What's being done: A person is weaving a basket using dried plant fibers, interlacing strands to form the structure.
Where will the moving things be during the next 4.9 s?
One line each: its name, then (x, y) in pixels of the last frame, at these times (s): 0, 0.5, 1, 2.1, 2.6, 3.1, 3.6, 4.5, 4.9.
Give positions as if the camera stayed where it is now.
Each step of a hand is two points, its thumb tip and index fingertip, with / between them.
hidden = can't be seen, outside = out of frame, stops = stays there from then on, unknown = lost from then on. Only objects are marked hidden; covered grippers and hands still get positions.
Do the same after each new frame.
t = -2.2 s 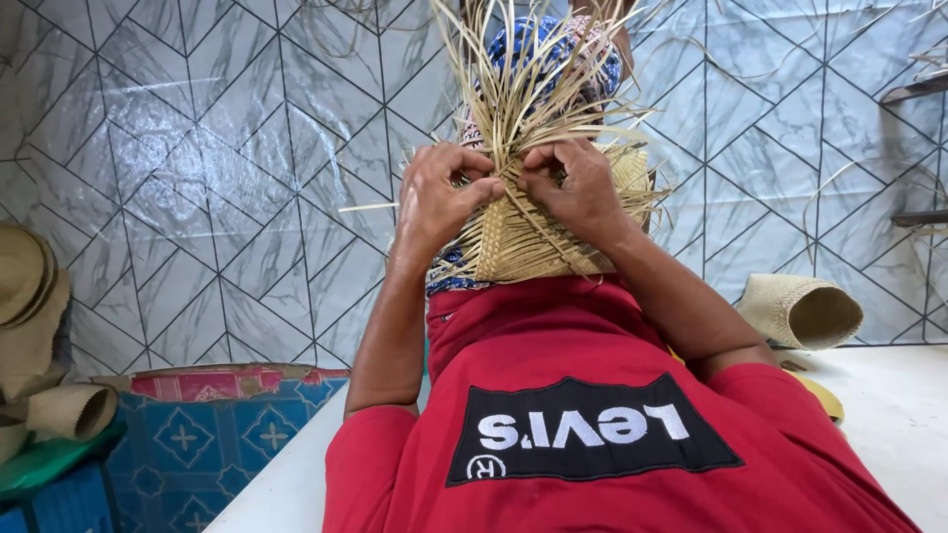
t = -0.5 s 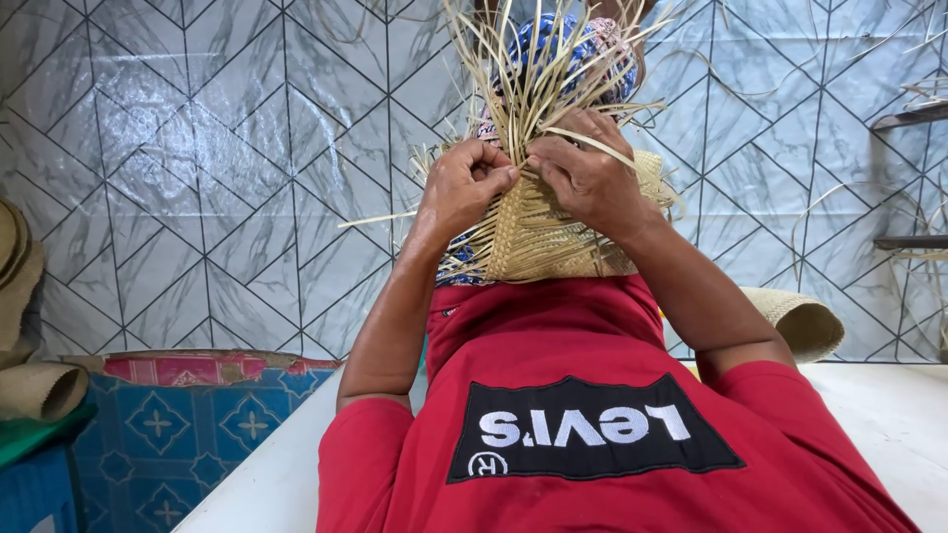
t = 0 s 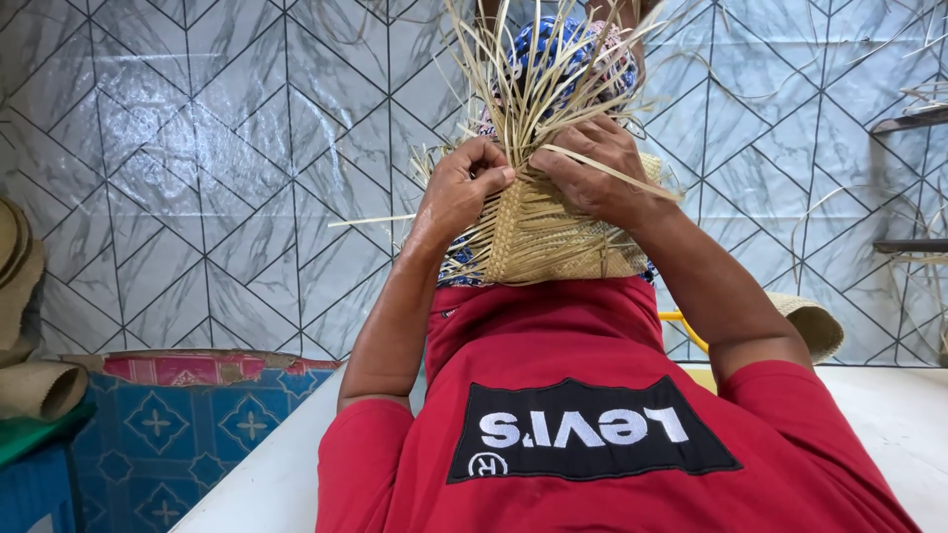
left hand: (514, 172)/(510, 169) (512, 177)/(509, 177) (524, 172)/(519, 165) (511, 180)/(507, 174) (514, 174)/(508, 175) (519, 174)/(512, 180) (495, 172)/(498, 169) (510, 163)/(511, 170) (513, 157)/(514, 166)
right hand: (531, 164)/(526, 163) (539, 168)/(534, 156) (553, 170)/(541, 173) (533, 166)/(549, 176) (521, 173)/(536, 176) (539, 155)/(550, 157) (542, 155)/(555, 163) (539, 162)/(549, 170) (541, 153)/(551, 164)

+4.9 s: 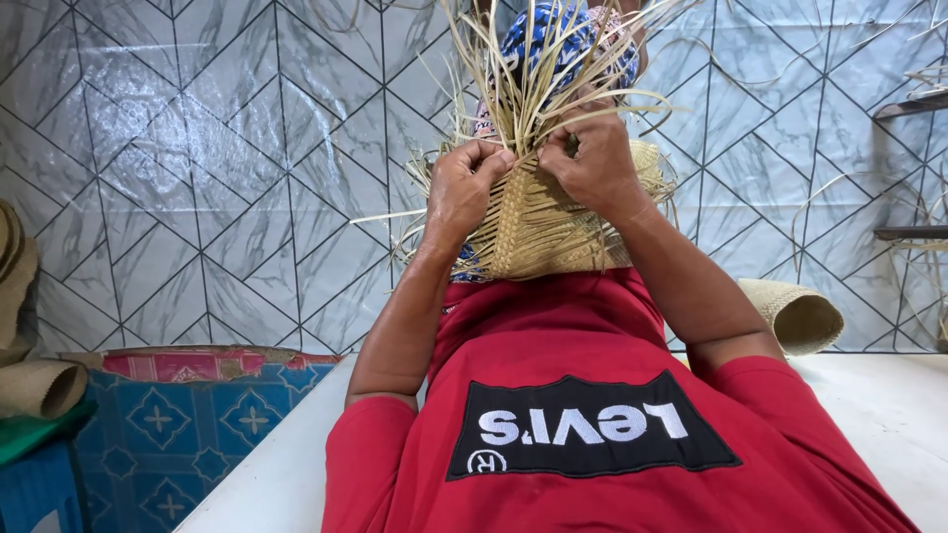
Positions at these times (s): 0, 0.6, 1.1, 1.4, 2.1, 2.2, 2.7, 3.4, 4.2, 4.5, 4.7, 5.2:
left hand: (513, 151)/(514, 160) (508, 159)/(509, 161) (495, 167)/(497, 171) (498, 167)/(497, 174) (500, 171)/(497, 179) (498, 172)/(496, 179) (502, 165)/(500, 173) (503, 163)/(498, 174) (506, 161)/(503, 168) (509, 163)/(503, 169) (512, 164)/(509, 172) (517, 166)/(513, 172)
right hand: (542, 146)/(551, 157) (531, 153)/(548, 159) (542, 135)/(546, 140) (552, 138)/(560, 160) (578, 137)/(584, 144) (618, 99)/(623, 112) (631, 204)/(607, 216) (502, 130)/(518, 134) (516, 195)/(526, 199) (610, 205)/(610, 190) (538, 177)/(546, 173) (530, 174)/(551, 173)

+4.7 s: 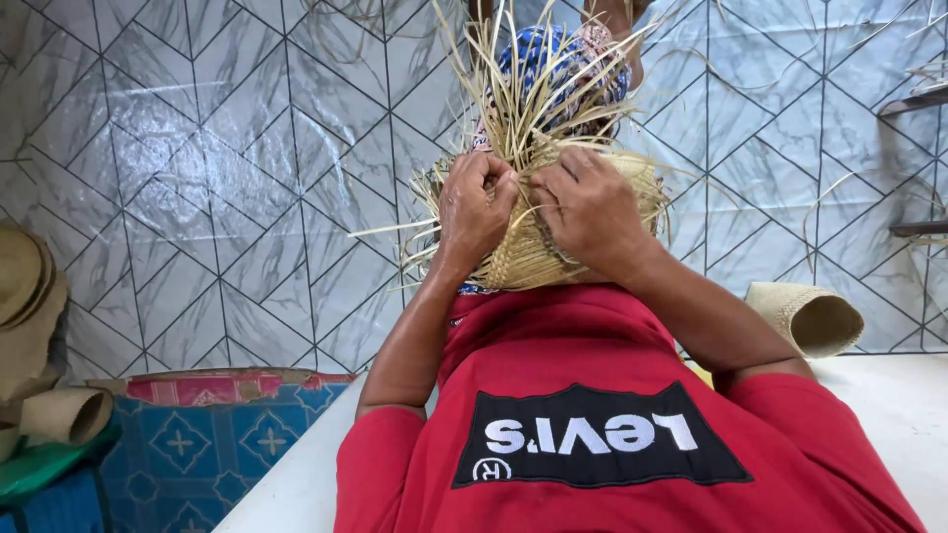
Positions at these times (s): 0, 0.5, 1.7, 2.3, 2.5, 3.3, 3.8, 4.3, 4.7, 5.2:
right hand: (531, 185)/(540, 182) (525, 184)/(546, 182) (517, 135)/(528, 141) (505, 134)/(524, 135) (520, 117)/(534, 108) (512, 149)/(524, 148) (531, 205)/(533, 207) (565, 196)/(559, 197) (535, 182)/(563, 180) (530, 153)/(548, 175)

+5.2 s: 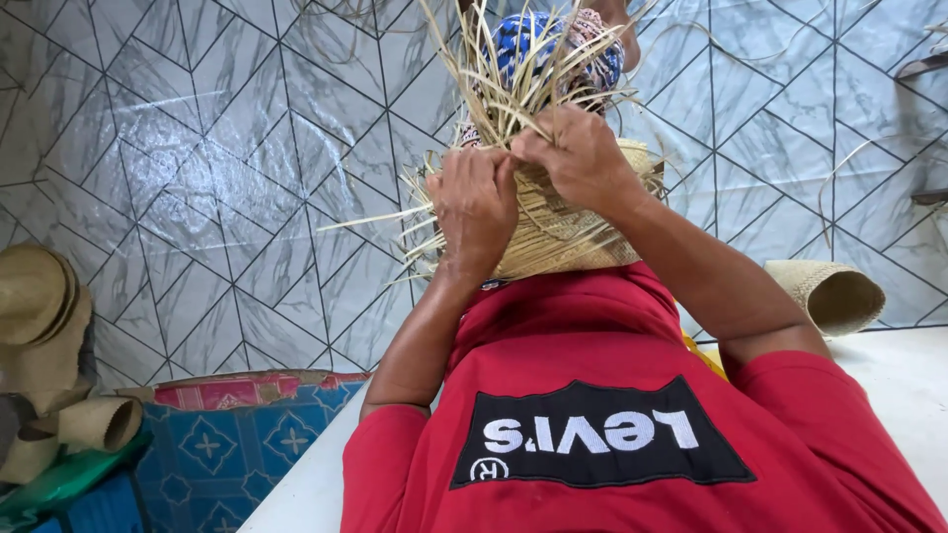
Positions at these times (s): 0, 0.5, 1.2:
right hand: (519, 148)/(539, 169) (510, 134)/(519, 135) (508, 137)/(520, 135)

